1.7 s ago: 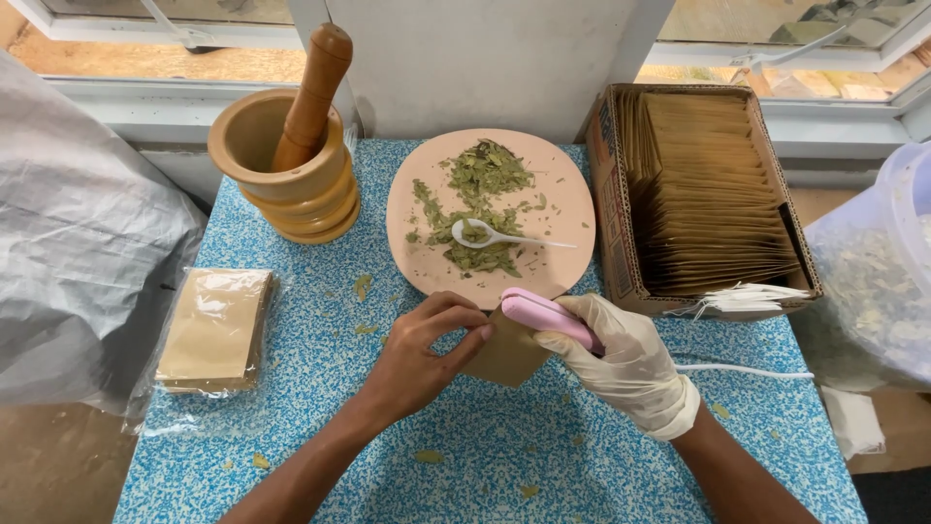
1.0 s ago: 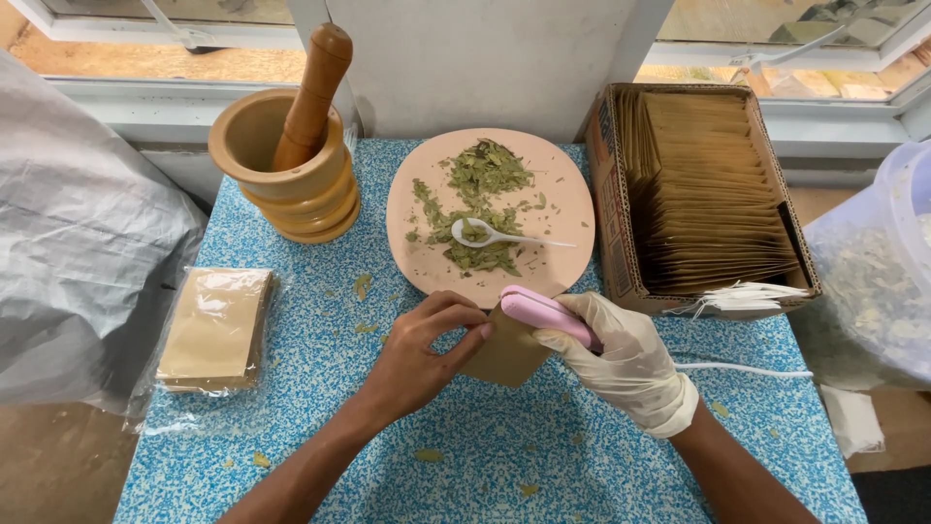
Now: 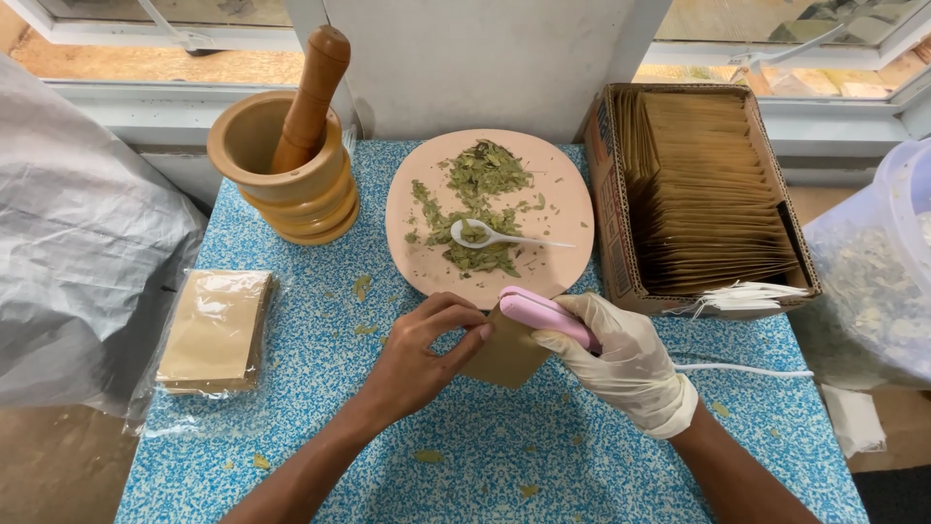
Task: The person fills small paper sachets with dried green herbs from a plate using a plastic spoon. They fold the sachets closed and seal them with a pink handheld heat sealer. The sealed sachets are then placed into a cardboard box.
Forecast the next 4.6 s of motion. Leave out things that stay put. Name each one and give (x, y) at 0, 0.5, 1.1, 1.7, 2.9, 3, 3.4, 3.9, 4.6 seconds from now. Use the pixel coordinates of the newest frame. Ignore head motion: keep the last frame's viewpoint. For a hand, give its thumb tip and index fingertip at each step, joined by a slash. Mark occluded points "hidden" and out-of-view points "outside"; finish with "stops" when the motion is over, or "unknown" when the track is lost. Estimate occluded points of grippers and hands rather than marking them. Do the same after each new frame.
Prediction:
brown paper sachet: (505, 349) (505, 350) (504, 352) (505, 351) (509, 337) (510, 337) (516, 327) (523, 310) (505, 350)
pink handheld heat sealer: (560, 320) (560, 320) (558, 320) (559, 321) (565, 316) (566, 314) (576, 305) (593, 294) (556, 325)
left hand: (484, 330)/(488, 326) (485, 331)/(489, 325) (486, 330)/(488, 326) (485, 330)/(486, 331) (484, 326)/(482, 331) (485, 327)/(483, 332) (481, 326)/(480, 327) (473, 314)/(471, 320) (486, 332)/(488, 329)
right hand: (538, 331)/(551, 307) (537, 332)/(549, 307) (538, 332)/(550, 308) (536, 333)/(549, 308) (545, 328)/(558, 303) (546, 327)/(558, 303) (552, 318)/(565, 293) (566, 299)/(582, 279) (535, 335)/(549, 309)

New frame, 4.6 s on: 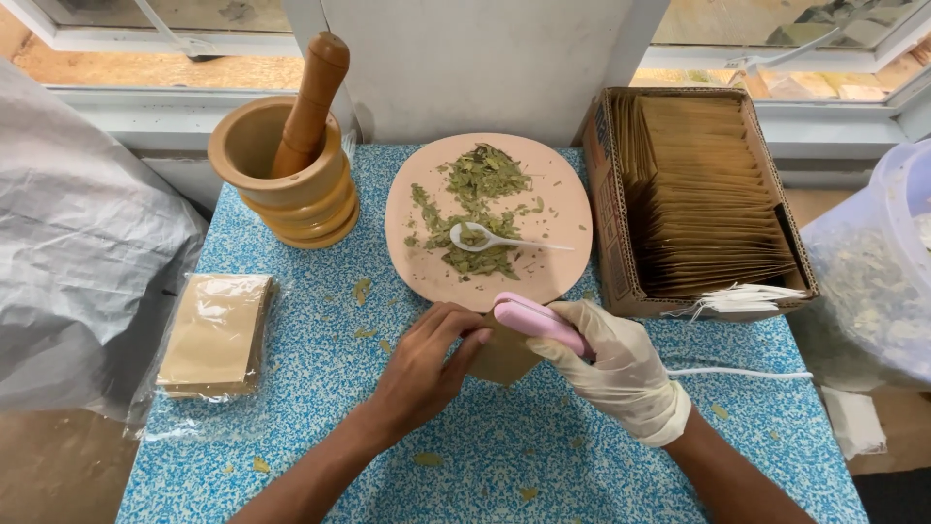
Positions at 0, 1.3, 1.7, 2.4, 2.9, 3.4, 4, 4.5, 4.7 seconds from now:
brown paper sachet: (503, 352) (501, 366) (502, 361) (501, 363) (505, 353) (502, 361) (505, 330) stops
pink handheld heat sealer: (554, 327) (548, 331) (551, 329) (549, 329) (555, 323) (553, 327) (666, 352) (713, 380) (715, 377)
right hand: (533, 337)/(547, 311) (531, 346)/(536, 318) (536, 345)/(542, 316) (534, 345)/(540, 314) (537, 341)/(548, 308) (536, 343)/(544, 311) (658, 380)/(657, 310) (691, 405)/(711, 341) (683, 407)/(721, 329)

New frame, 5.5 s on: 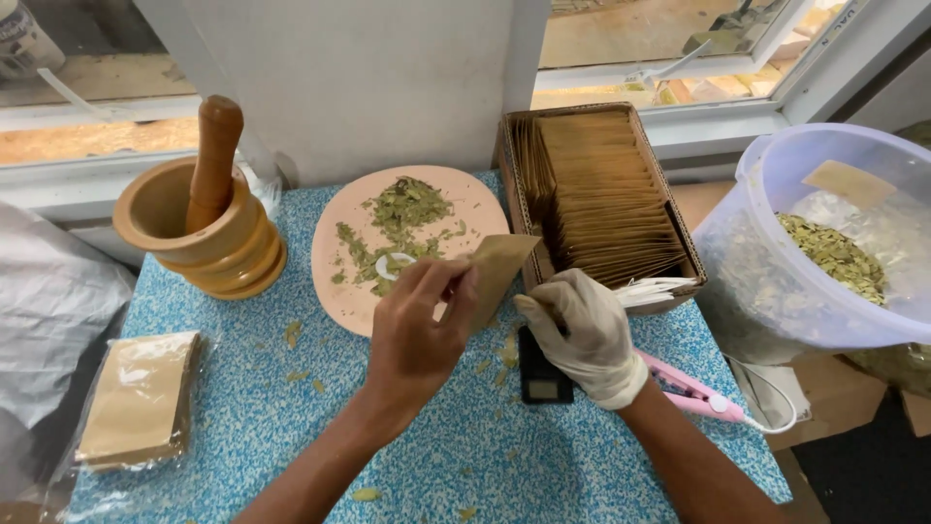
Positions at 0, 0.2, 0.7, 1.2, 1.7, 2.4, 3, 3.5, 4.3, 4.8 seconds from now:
brown paper sachet: (495, 274) (526, 259) (568, 243) (596, 223) (658, 227) (652, 235) (634, 252) (621, 267) (598, 280) (594, 280)
left hand: (473, 273)/(473, 276) (498, 265)/(502, 260) (529, 249)/(527, 246) (580, 245)/(565, 226) (593, 297)/(569, 281) (574, 291)/(589, 277) (585, 281)/(594, 276) (582, 277)/(579, 279) stops
right hand: (518, 297)/(533, 301) (537, 275)/(576, 209) (591, 237)/(589, 206) (631, 232)/(619, 215) (690, 232)/(681, 219) (684, 238)/(678, 225) (674, 246)/(661, 241) (682, 262)/(653, 245) (619, 280)/(631, 272) (610, 283)/(630, 276)

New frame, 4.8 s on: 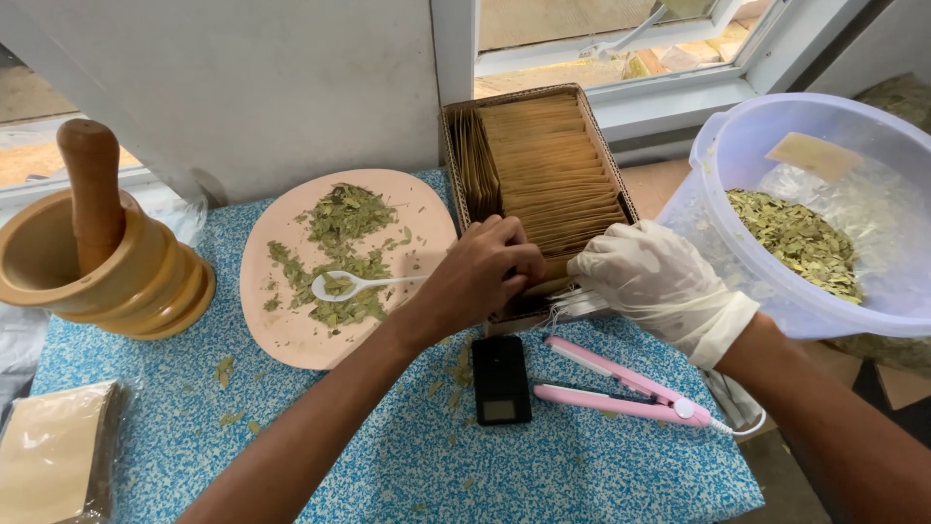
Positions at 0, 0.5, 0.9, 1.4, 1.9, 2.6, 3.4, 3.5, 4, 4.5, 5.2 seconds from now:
white empty tea bag: hidden hidden hidden hidden hidden hidden hidden hidden (606, 277) (625, 285) (447, 297)
left hand: (534, 282)/(529, 282) (523, 279)/(533, 275) (529, 294)/(536, 286) (548, 299)/(555, 286) (571, 312)/(591, 299) (567, 324)/(601, 301) (574, 322)/(600, 307) (575, 322)/(599, 310) (569, 316)/(591, 314) (567, 316)/(592, 312) (470, 357)/(436, 325)
right hand: (571, 284)/(592, 274) (568, 288)/(590, 281) (587, 284)/(598, 281) (623, 276)/(632, 287) (624, 280)/(632, 291) (621, 274)/(633, 284) (613, 272)/(639, 290) (614, 272)/(638, 290) (618, 260)/(604, 263) (618, 310)/(612, 256) (467, 288)/(463, 267)

